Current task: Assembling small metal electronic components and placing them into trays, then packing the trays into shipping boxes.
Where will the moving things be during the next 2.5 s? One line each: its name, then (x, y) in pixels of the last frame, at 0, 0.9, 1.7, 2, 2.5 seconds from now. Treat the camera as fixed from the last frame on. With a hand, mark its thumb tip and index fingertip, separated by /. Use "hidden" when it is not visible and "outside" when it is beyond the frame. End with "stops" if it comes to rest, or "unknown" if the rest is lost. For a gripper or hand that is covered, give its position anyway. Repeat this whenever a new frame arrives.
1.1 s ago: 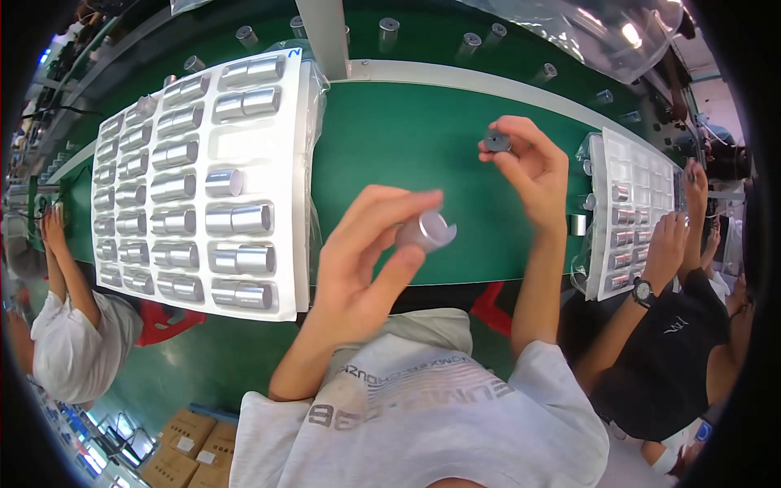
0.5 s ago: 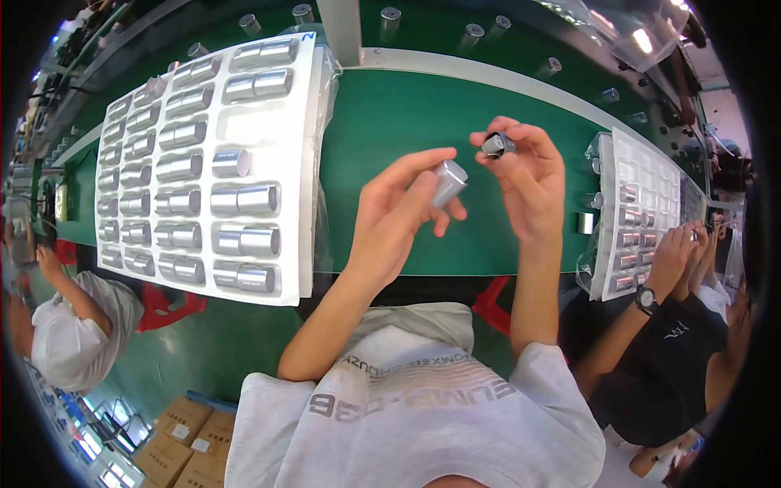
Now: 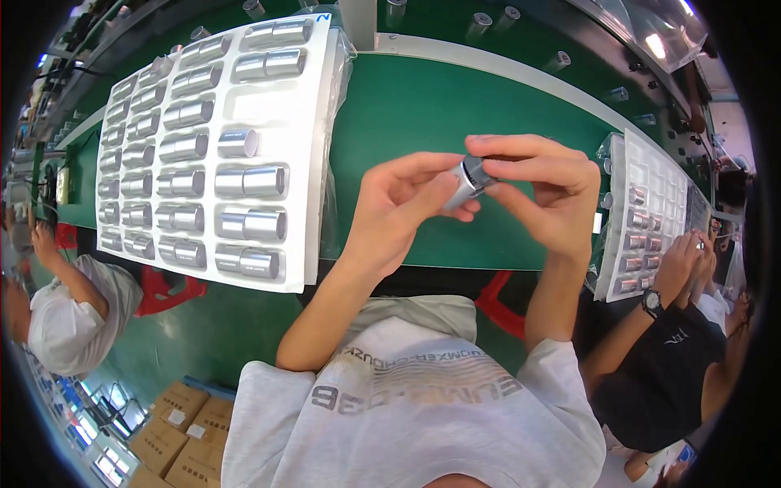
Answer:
silver metal cylindrical shell: (461, 184) (465, 174) (449, 139) (443, 133) hidden
dark gray plastic insert: (477, 171) (477, 155) hidden hidden hidden
left hand: (448, 178)/(465, 158) (453, 164)/(467, 150) (435, 135)/(419, 124) (434, 127)/(414, 112) (274, 264)/(290, 240)
right hand: (492, 185)/(488, 168) (479, 187)/(479, 154) (454, 156)/(452, 108) (442, 149)/(437, 101) (570, 29)/(576, 13)

